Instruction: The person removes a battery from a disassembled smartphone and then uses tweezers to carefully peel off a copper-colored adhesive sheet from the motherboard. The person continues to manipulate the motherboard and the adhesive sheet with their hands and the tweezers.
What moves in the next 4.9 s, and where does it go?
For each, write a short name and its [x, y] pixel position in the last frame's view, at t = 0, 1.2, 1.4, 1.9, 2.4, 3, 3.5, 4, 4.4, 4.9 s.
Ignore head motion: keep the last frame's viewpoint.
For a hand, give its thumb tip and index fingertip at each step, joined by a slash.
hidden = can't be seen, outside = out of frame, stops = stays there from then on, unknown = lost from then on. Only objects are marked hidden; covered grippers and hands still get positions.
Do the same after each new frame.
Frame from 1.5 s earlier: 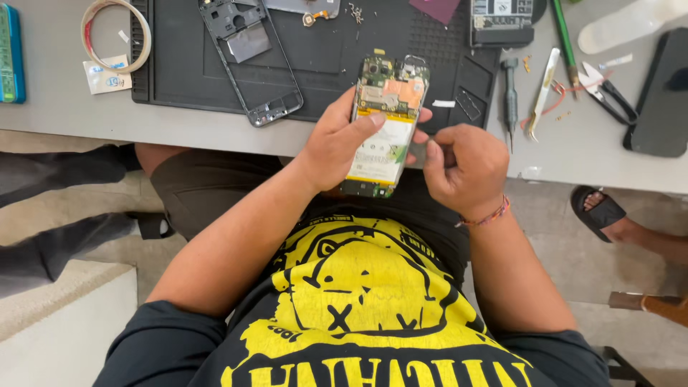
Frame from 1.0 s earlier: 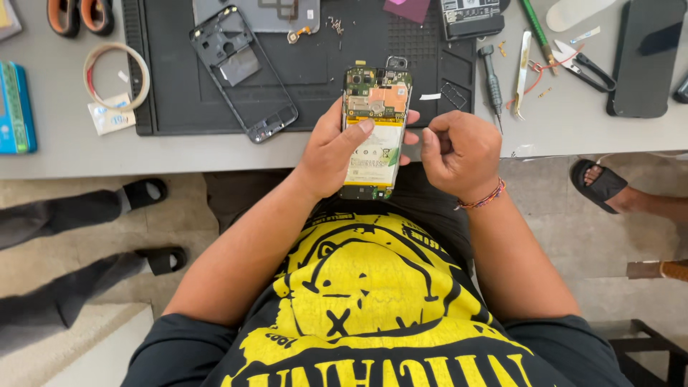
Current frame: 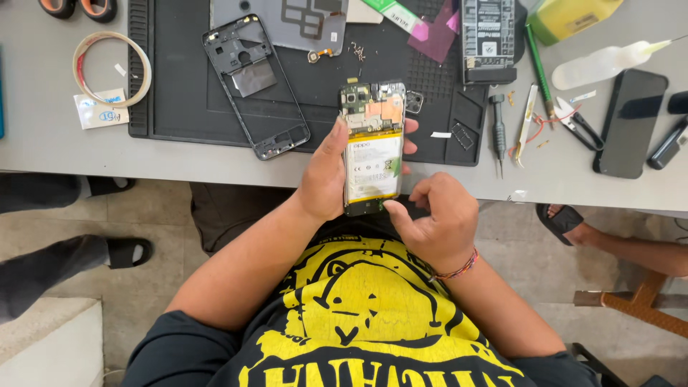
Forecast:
white and yellow phone battery: [374, 167] [396, 197] [445, 186] [443, 182] [383, 138] stops
opened smartphone body: [373, 148] [355, 164] [357, 162] [326, 214] [321, 244] [363, 254] [373, 265] stops
green motherboard with copper foil: [372, 108] [346, 133] [348, 120] [318, 175] [317, 198] [367, 218] [380, 236] [375, 228] [373, 232] [373, 234]
left hand: [344, 122]/[395, 110] [312, 165]/[374, 125] [309, 142]/[391, 133] [277, 180]/[360, 180] [266, 207]/[354, 202] [340, 250]/[390, 207] [353, 265]/[391, 210] [339, 252]/[377, 203] [338, 256]/[379, 204] [343, 262]/[377, 201]
right hand: [386, 202]/[416, 198] [391, 196]/[436, 180] [454, 183]/[502, 153] [458, 193]/[477, 155] [395, 139]/[410, 124] [390, 240]/[397, 235] [406, 235]/[421, 213] [403, 241]/[414, 215] [398, 241]/[410, 214] [396, 248]/[408, 212]

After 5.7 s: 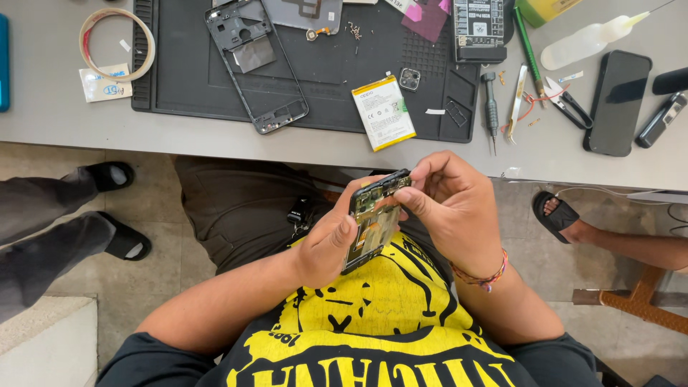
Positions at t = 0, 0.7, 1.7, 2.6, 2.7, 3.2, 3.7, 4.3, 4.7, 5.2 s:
opened smartphone body: [374, 220] [375, 220] [373, 218] [377, 232] [376, 233] [378, 233] [378, 234] [373, 228] [377, 226] [369, 221]
green motherboard with copper foil: [381, 196] [383, 195] [393, 225] [392, 252] [391, 253] [387, 249] [394, 246] [384, 193] [393, 191] [395, 189]
left hand: [365, 222]/[404, 187] [351, 213]/[388, 178] [350, 219]/[397, 182] [361, 250]/[401, 197] [359, 250]/[401, 199] [359, 255]/[405, 196] [365, 242]/[406, 194] [370, 210]/[399, 194] [378, 204]/[408, 196] [390, 197]/[394, 217]
right hand: [392, 193]/[405, 177] [405, 184]/[419, 176] [416, 226]/[428, 220] [418, 249]/[424, 261] [417, 249]/[424, 261] [410, 254]/[410, 265] [427, 257]/[434, 252] [430, 190]/[427, 187] [437, 184]/[429, 190] [419, 188]/[438, 197]

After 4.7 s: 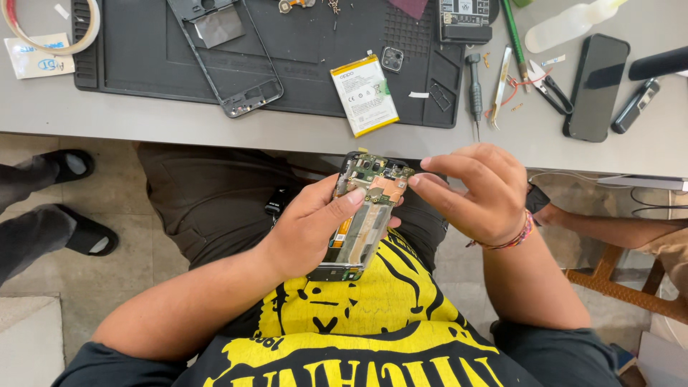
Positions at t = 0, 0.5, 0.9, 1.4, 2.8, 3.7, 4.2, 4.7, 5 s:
opened smartphone body: [359, 217] [351, 212] [352, 209] [352, 208] [350, 205] [337, 130] [374, 78] [367, 82] [363, 95]
green motherboard with copper foil: [376, 180] [377, 178] [377, 176] [376, 177] [367, 171] [463, 102] [537, 125] [558, 100] [558, 19]
left hand: [360, 194]/[391, 185] [373, 187]/[377, 207] [371, 187]/[371, 200] [382, 182]/[352, 200] [369, 179]/[347, 199] [339, 89]/[346, 78] [402, 71]/outside [386, 57]/outside [551, 114]/outside
right hand: [422, 172]/[413, 179] [403, 177]/[422, 186] [402, 183]/[420, 184] [412, 178]/[426, 189] [429, 219]/[432, 195] [474, 125]/[472, 112] [517, 139]/[519, 105] [545, 112]/[538, 83] outside

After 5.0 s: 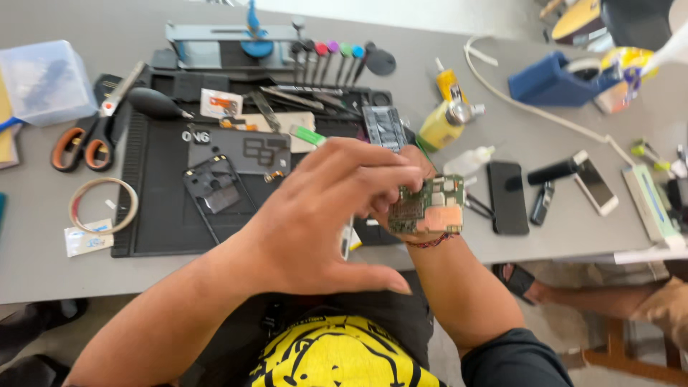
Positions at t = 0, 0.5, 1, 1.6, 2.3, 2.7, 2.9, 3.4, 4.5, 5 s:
green motherboard with copper foil: [428, 205] [381, 140] [367, 109] [374, 119] [380, 132] stops
left hand: [403, 288]/[415, 179] [372, 137]/[381, 85] [332, 132]/[327, 78] [344, 113]/[296, 143] [337, 108]/[335, 160] [339, 112]/[334, 162] [340, 114]/[334, 165] [340, 117]/[332, 167] [342, 120]/[326, 162] [342, 121]/[326, 164]
right hand: [413, 178]/[415, 191] [362, 138]/[364, 133] [386, 99]/[370, 110] [402, 137]/[386, 157] [414, 152]/[388, 135] [414, 154]/[390, 142] [412, 151]/[394, 164] [408, 149]/[399, 169] [399, 141]/[396, 166] [404, 146]/[392, 168]

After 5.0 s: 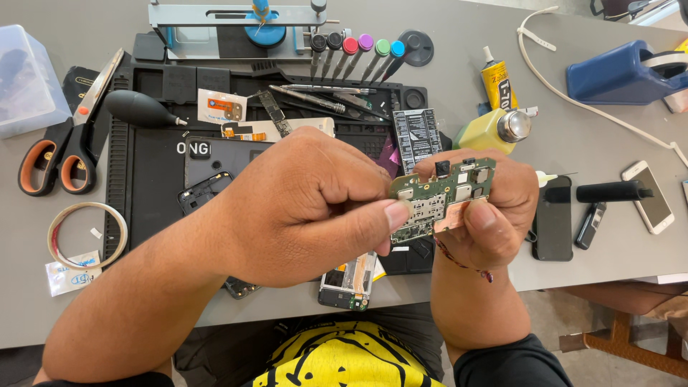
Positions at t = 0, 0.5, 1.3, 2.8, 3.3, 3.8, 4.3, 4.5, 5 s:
green motherboard with copper foil: [441, 200] [442, 192] [442, 192] [438, 187] [440, 188] [421, 180] [380, 188] [377, 191] [368, 192]
left hand: [406, 209]/[372, 254] [401, 217]/[340, 229] [392, 225]/[347, 229] [372, 214]/[352, 220] [378, 222]/[353, 225] [391, 205]/[356, 215] [353, 240]/[332, 161] [350, 235]/[330, 156] [345, 222]/[334, 163]
right hand: [474, 206]/[446, 220] [474, 200]/[443, 211] [472, 201]/[436, 190] [467, 200]/[438, 201] [471, 198]/[441, 204] [448, 191]/[423, 204] [402, 194]/[384, 203] [400, 198]/[385, 208] [395, 198]/[378, 209]

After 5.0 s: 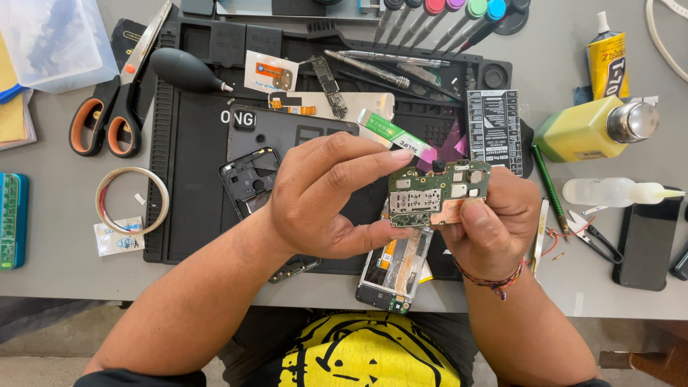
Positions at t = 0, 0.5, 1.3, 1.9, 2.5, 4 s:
right hand: [468, 205]/[440, 212] [465, 205]/[439, 212] [465, 206]/[436, 211] [468, 200]/[453, 226] [472, 201]/[440, 213] [479, 198]/[447, 220]

